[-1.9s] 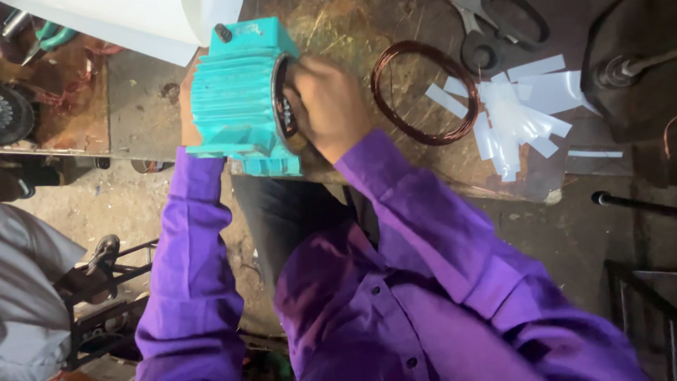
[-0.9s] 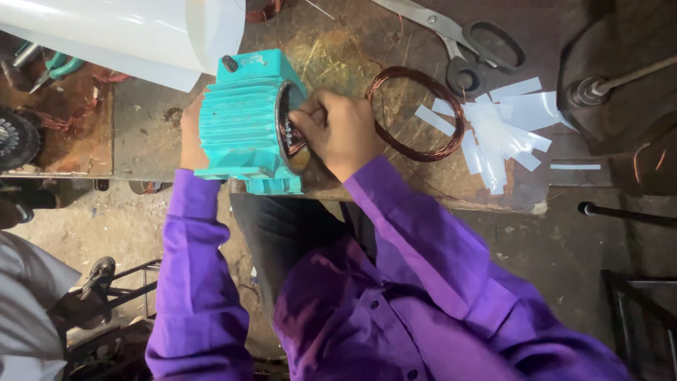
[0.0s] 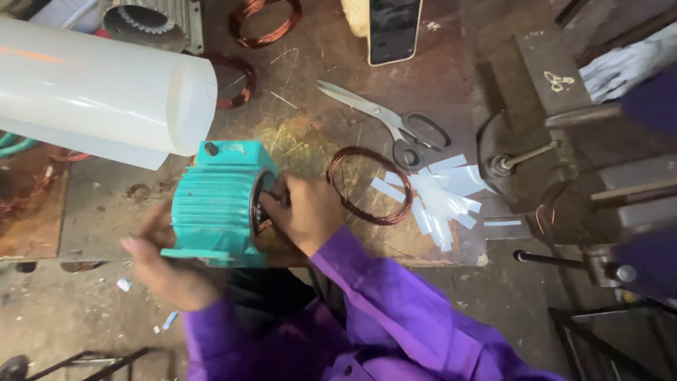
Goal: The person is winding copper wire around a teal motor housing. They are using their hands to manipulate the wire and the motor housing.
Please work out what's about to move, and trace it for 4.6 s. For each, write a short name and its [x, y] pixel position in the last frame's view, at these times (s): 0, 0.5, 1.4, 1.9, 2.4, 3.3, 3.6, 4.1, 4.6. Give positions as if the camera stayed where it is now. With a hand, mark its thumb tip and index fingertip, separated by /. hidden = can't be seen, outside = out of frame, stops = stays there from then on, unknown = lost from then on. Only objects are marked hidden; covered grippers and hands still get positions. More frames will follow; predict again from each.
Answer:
teal motor housing: [220, 203] [216, 206] [233, 200] [233, 203] [236, 201] [230, 196] [236, 199] [217, 217] [263, 211]
left hand: [130, 235]/[169, 196] [153, 257]/[159, 235] [271, 238]/[254, 230] [270, 241]/[253, 233] [265, 239]/[251, 232] [253, 246]/[164, 224] [260, 236]/[180, 207] [269, 252]/[177, 242] [292, 286]/[262, 282]
right hand: [259, 197]/[280, 196] [284, 238]/[270, 225] [282, 229]/[272, 213] [282, 230]/[269, 219] [284, 226]/[276, 218] [279, 219]/[288, 182] [269, 222]/[274, 193] [272, 234]/[290, 190] [299, 179]/[302, 159]

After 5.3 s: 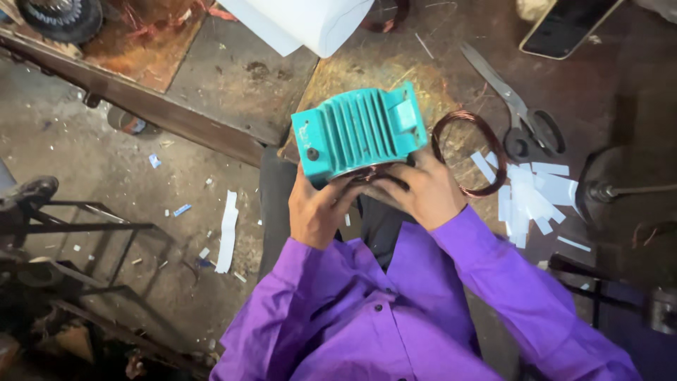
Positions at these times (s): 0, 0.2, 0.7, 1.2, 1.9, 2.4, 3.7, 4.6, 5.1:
teal motor housing: [358, 133] [358, 129] [355, 129] [368, 121] [366, 155] [373, 146] [369, 135] [368, 119] [348, 108]
left hand: [359, 185]/[352, 169] [356, 180]/[356, 168] [361, 180]/[356, 172] [262, 114]/[290, 94] [271, 157]/[295, 148] [283, 147]/[326, 141] [360, 164]/[293, 121] [355, 158]/[296, 92] [268, 110]/[306, 89]
right hand: [381, 185]/[386, 169] [380, 173]/[385, 164] [379, 175]/[389, 167] [412, 185]/[419, 176] [417, 180]/[424, 176] [408, 174]/[415, 168] [385, 152]/[407, 133] [384, 168]/[403, 145] [327, 211]/[367, 150]

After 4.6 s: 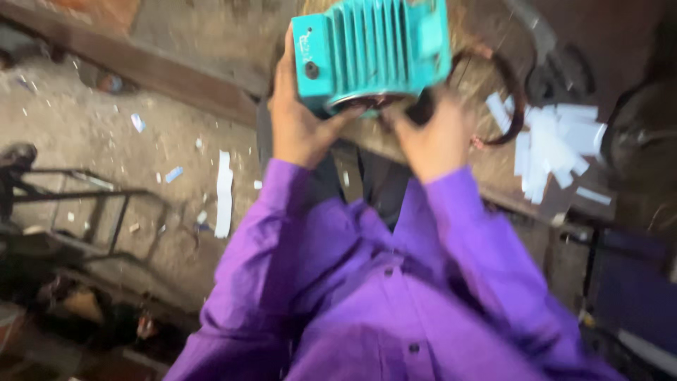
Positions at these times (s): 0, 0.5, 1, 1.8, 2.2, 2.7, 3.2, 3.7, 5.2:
teal motor housing: [370, 53] [341, 42] [316, 57] [361, 65] [339, 53] stops
copper wire coil: [487, 95] [487, 95] [487, 95] [487, 95] [516, 96] [489, 230] [441, 229] [439, 239] [367, 176]
left hand: [357, 107]/[284, 26] [252, 48]/[295, 24] [210, 63]/[270, 73] [265, 82]/[297, 63] [435, 210]/[429, 196] [458, 171]/[449, 207] [392, 197]/[391, 221] [382, 201]/[386, 237] [291, 141]/[352, 166]
right hand: [389, 117]/[410, 89] [326, 163]/[370, 90] [386, 116]/[389, 102] [469, 144]/[481, 138] [496, 131]/[513, 124] [496, 284]/[496, 261] [505, 297]/[495, 292] [525, 276]/[538, 230] [385, 174]/[389, 127]

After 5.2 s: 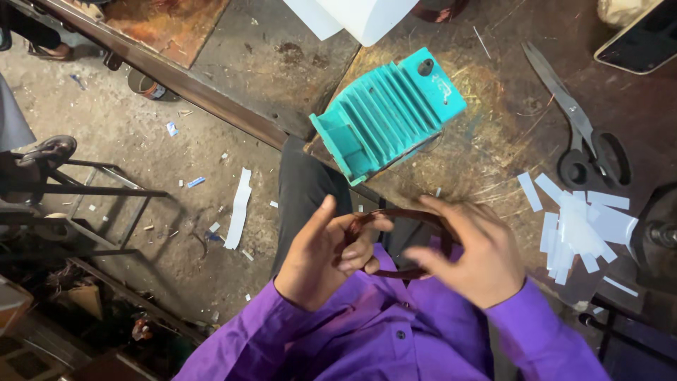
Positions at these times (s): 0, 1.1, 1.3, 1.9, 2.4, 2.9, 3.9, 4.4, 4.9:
copper wire coil: [400, 243] [436, 277] [444, 268] [439, 280] [431, 246] [395, 287] [409, 304] [432, 320] [433, 323]
left hand: [329, 198]/[385, 229] [408, 236]/[431, 264] [391, 233]/[419, 269] [381, 198]/[411, 257] [412, 305]/[422, 255] [368, 320]/[376, 326] [360, 303]/[356, 339] [376, 305]/[353, 341] [383, 319]/[367, 351]
right hand: [417, 241]/[428, 197] [425, 242]/[431, 233] [507, 268]/[528, 250] [493, 262]/[469, 276] [481, 259]/[469, 263] [429, 270]/[419, 281] [475, 267]/[457, 303] [500, 307]/[469, 328] [484, 315]/[474, 292]

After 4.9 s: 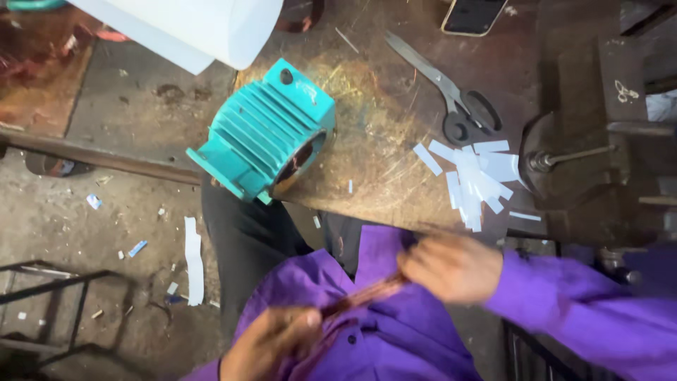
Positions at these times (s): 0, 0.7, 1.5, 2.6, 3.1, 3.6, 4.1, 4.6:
copper wire coil: [360, 300] [382, 241] [359, 255] [362, 251] [352, 259] [349, 267] [326, 253] [321, 227]
left hand: [319, 313]/[314, 350] [323, 264]/[329, 306] [314, 275]/[331, 267] [305, 266]/[299, 305] [303, 272]/[293, 312] [299, 272]/[289, 307] [305, 236]/[292, 273] [234, 208]/[249, 217]
right hand: [406, 275]/[391, 258] [425, 251]/[418, 243] [361, 282]/[355, 277] [369, 286]/[351, 274] [390, 286]/[383, 258] [385, 268]/[390, 250] [349, 270]/[343, 255] [347, 250]/[355, 236]

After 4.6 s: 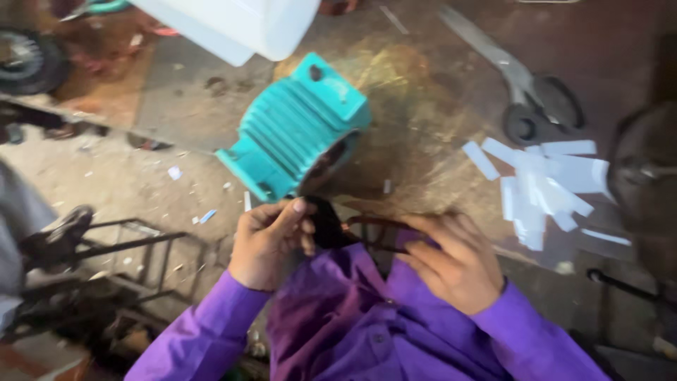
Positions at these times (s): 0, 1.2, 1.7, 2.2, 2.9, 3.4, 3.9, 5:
teal motor housing: [296, 129] [347, 138] [350, 140] [345, 139] [338, 141] [340, 144] [335, 147] [355, 138]
copper wire coil: [379, 234] [376, 167] [367, 169] [364, 168] [359, 175] [358, 175] [355, 180] [384, 168]
left hand: [296, 206]/[310, 215] [291, 148]/[301, 127] [285, 150]/[304, 151] [290, 149]/[303, 143] [278, 151]/[297, 154] [283, 159]/[292, 153] [280, 153]/[291, 148] [333, 117]/[316, 86]
right hand: [404, 262]/[414, 248] [377, 193]/[380, 181] [378, 188]/[384, 180] [373, 182]/[383, 177] [366, 184]/[369, 174] [367, 188]/[369, 175] [368, 182]/[372, 176] [374, 207]/[382, 179]

